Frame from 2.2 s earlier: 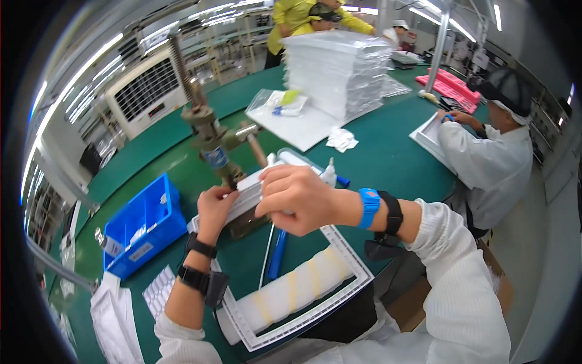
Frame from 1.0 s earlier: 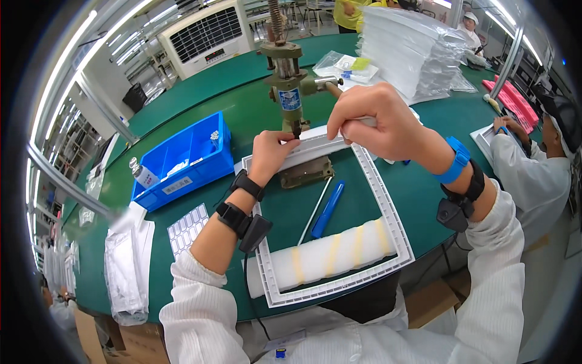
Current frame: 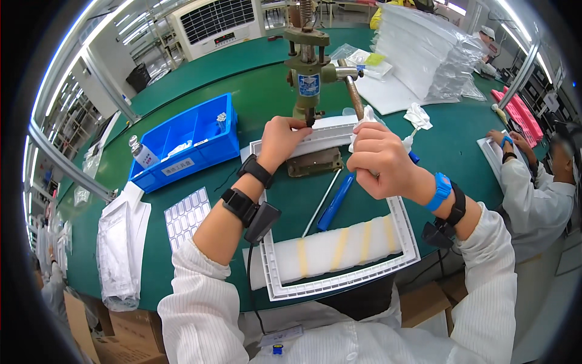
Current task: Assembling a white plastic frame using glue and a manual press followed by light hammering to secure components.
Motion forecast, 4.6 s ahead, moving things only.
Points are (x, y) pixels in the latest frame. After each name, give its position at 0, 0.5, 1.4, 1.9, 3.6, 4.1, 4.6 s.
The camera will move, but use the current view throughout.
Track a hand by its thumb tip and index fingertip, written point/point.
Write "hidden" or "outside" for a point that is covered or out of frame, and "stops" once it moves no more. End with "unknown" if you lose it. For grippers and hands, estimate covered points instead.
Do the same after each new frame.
white rectangular plastic frame: (398, 209) (390, 221) (389, 221) (384, 219) (388, 216) (380, 213) (378, 194)
press lever with white-wrapped handle: (366, 120) (363, 111) (357, 125) (348, 131) (350, 135) (350, 131) (366, 34)
small black piece: (309, 125) (303, 128) stops
left hand: (309, 132)/(303, 126) (304, 133)/(296, 130) (305, 134)/(296, 130) (299, 135)/(292, 132) (304, 134)/(296, 130) stops
right hand: (361, 167)/(363, 169) (360, 164)/(363, 165) (352, 176)/(358, 175) (349, 186)/(350, 176) (336, 183)/(346, 176) (335, 179)/(344, 173) (353, 9)/(342, 20)

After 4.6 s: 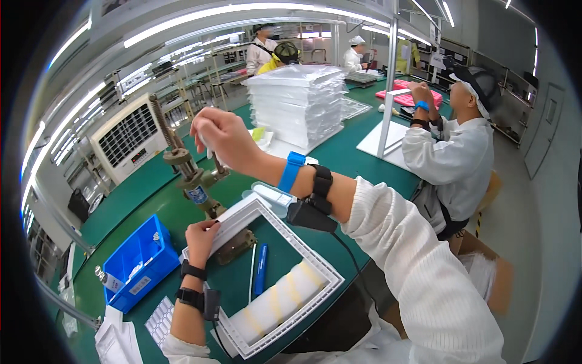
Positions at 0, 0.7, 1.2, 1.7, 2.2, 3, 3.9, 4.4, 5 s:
white rectangular plastic frame: (302, 244) (306, 244) (305, 236) (300, 238) (295, 237) (221, 223) (232, 222) (237, 220) (239, 219)
press lever with white-wrapped handle: (209, 146) (204, 127) (204, 127) (204, 127) (204, 127) (204, 127) (204, 127) (205, 123) (208, 126)
small black piece: (216, 221) (220, 222) (209, 218) (194, 243) (189, 316) (217, 338) (206, 232) (218, 220) (221, 219)
left hand: (217, 224)/(213, 222) (221, 225)/(216, 224) (207, 221)/(205, 221) (197, 247)/(197, 245) (192, 321)/(194, 314) (217, 342)/(215, 337) (207, 237)/(205, 236) (220, 221)/(217, 220) (222, 223)/(217, 219)
right hand: (197, 129)/(195, 140) (268, 211)/(258, 210) (359, 264)/(351, 256) (348, 273)/(339, 266) (375, 222)/(359, 225) (275, 198)/(272, 193) (219, 127)/(221, 113) (192, 108)/(193, 105) (192, 104)/(198, 94)

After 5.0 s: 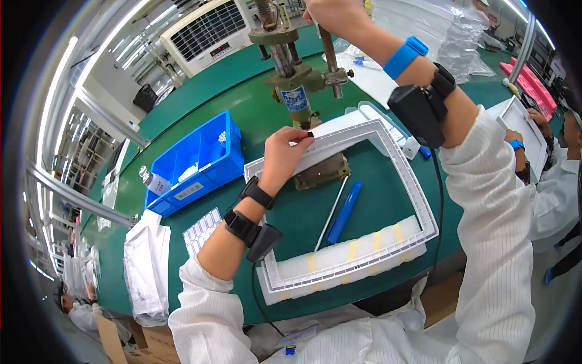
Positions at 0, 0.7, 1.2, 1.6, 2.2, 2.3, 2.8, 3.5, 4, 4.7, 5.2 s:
white rectangular plastic frame: (332, 140) (329, 140) (326, 140) (327, 139) (327, 139) (325, 138) (325, 139) (322, 140) (306, 155) (316, 148) (321, 143)
press lever with white-wrapped handle: (322, 18) (346, 36) (354, 43) (362, 53) (367, 79) (370, 96) (361, 110) (352, 130) (337, 141) (351, 138) (359, 131)
small black piece: (310, 134) (308, 135) (307, 133) (308, 131) (308, 132) (309, 131) (308, 132) (303, 135) (298, 137) (305, 135) (307, 131)
left hand: (310, 140)/(304, 133) (309, 139)/(303, 136) (308, 138)/(302, 134) (308, 135)/(304, 134) (308, 137)/(304, 133) (307, 137)/(304, 134) (309, 138)/(304, 137) (306, 140)/(302, 137) (300, 140)/(294, 139) (307, 140)/(300, 138) (310, 136)/(301, 133)
right hand: outside (338, 31)/(348, 1) (339, 52)/(348, 21) (347, 59)/(357, 30) (351, 91)/(363, 66) (354, 110)/(366, 88) (357, 140)/(359, 141) (360, 191)/(367, 188) (348, 196)/(355, 189) (346, 196)/(357, 190) (345, 182)/(358, 182)

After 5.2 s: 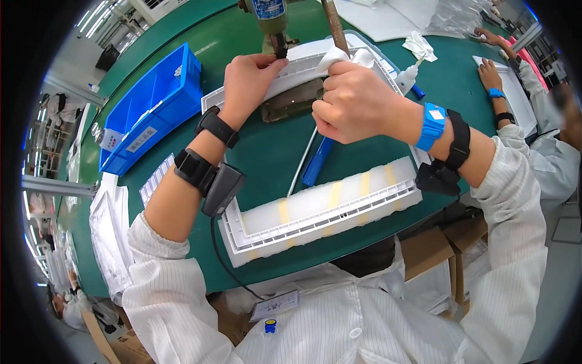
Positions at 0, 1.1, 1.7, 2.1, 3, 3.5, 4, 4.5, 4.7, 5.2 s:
white rectangular plastic frame: (298, 70) (301, 68) (300, 67) (302, 65) (289, 71) (290, 68) (306, 73) (337, 116) (261, 171) (228, 166)
press lever with white-wrapped handle: (345, 60) (342, 63) (345, 62) outside outside stops
small black piece: (282, 56) (284, 59) (285, 57) (282, 56) (227, 92) (224, 89) (227, 107) (224, 235) (205, 211) (217, 207)
left hand: (285, 61)/(274, 60) (285, 63)/(276, 62) (287, 62)/(278, 61) (283, 61)/(277, 58) (227, 96)/(226, 96) (223, 92)/(228, 90) (226, 114)/(230, 114) (218, 233)/(225, 234) (203, 213)/(208, 210) (227, 206)/(226, 201)
right hand: (327, 113)/(344, 113) (322, 112)/(340, 114) (326, 113)/(344, 113) (340, 1)/(360, 15) (449, 182)/(436, 169) (427, 173)/(413, 169) (465, 198)/(451, 198) (527, 165)/(512, 162) (474, 106)/(460, 109) (365, 51)/(354, 60)

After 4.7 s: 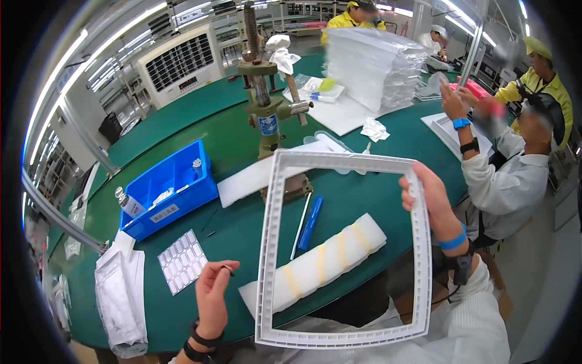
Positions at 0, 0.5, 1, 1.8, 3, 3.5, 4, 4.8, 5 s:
white rectangular plastic frame: (270, 241) (241, 240) (242, 237) (247, 232) (243, 245) (243, 243) (243, 238) (241, 236) (241, 234)
press lever with white-wrapped handle: (284, 60) (284, 60) (284, 60) (284, 60) (284, 60) (285, 60) (301, 59) (320, 89) (321, 91)
small black piece: (228, 269) (233, 271) (221, 248) (332, 273) (278, 157) (277, 160) (280, 157) stops
white foam pad with yellow tape: (316, 267) (316, 267) (316, 267) (347, 266) (327, 265) stops
left hand: (226, 271)/(230, 268) (242, 271)/(240, 267) (223, 251)/(225, 250) (332, 278)/(328, 275) (279, 160)/(274, 157) (279, 164)/(273, 161) (282, 162)/(277, 157) (278, 159)/(272, 156) (278, 157)/(272, 156)
right hand: (416, 163)/(407, 169) (336, 145)/(329, 153) (337, 172)/(335, 155) (370, 279)/(367, 275) (309, 64)/(311, 57) (274, 34)/(279, 33) (292, 23)/(300, 10) (316, 66)/(328, 47) (318, 67)/(330, 49)

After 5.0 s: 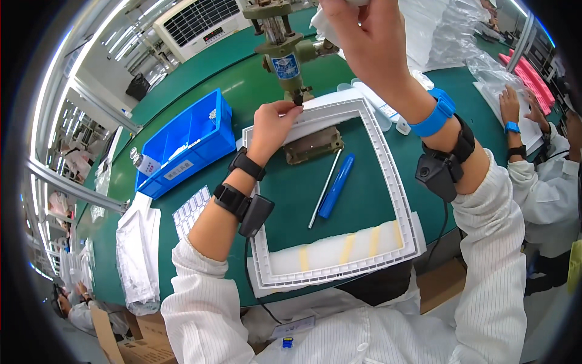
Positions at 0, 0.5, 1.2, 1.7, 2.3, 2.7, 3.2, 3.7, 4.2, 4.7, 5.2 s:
press lever with white-wrapped handle: (334, 22) (356, 41) (330, 21) (324, 13) (354, 34) (357, 59) (341, 24) (335, 23) (358, 63) (369, 101) (356, 70)
right hand: outside (336, 43)/(357, 15) outside outside (344, 33)/(359, 12) (340, 63)/(360, 45) (336, 26)/(347, 0) (334, 9)/outside (343, 67)/(357, 48) (350, 111)/(359, 98) (341, 88)/(347, 69)

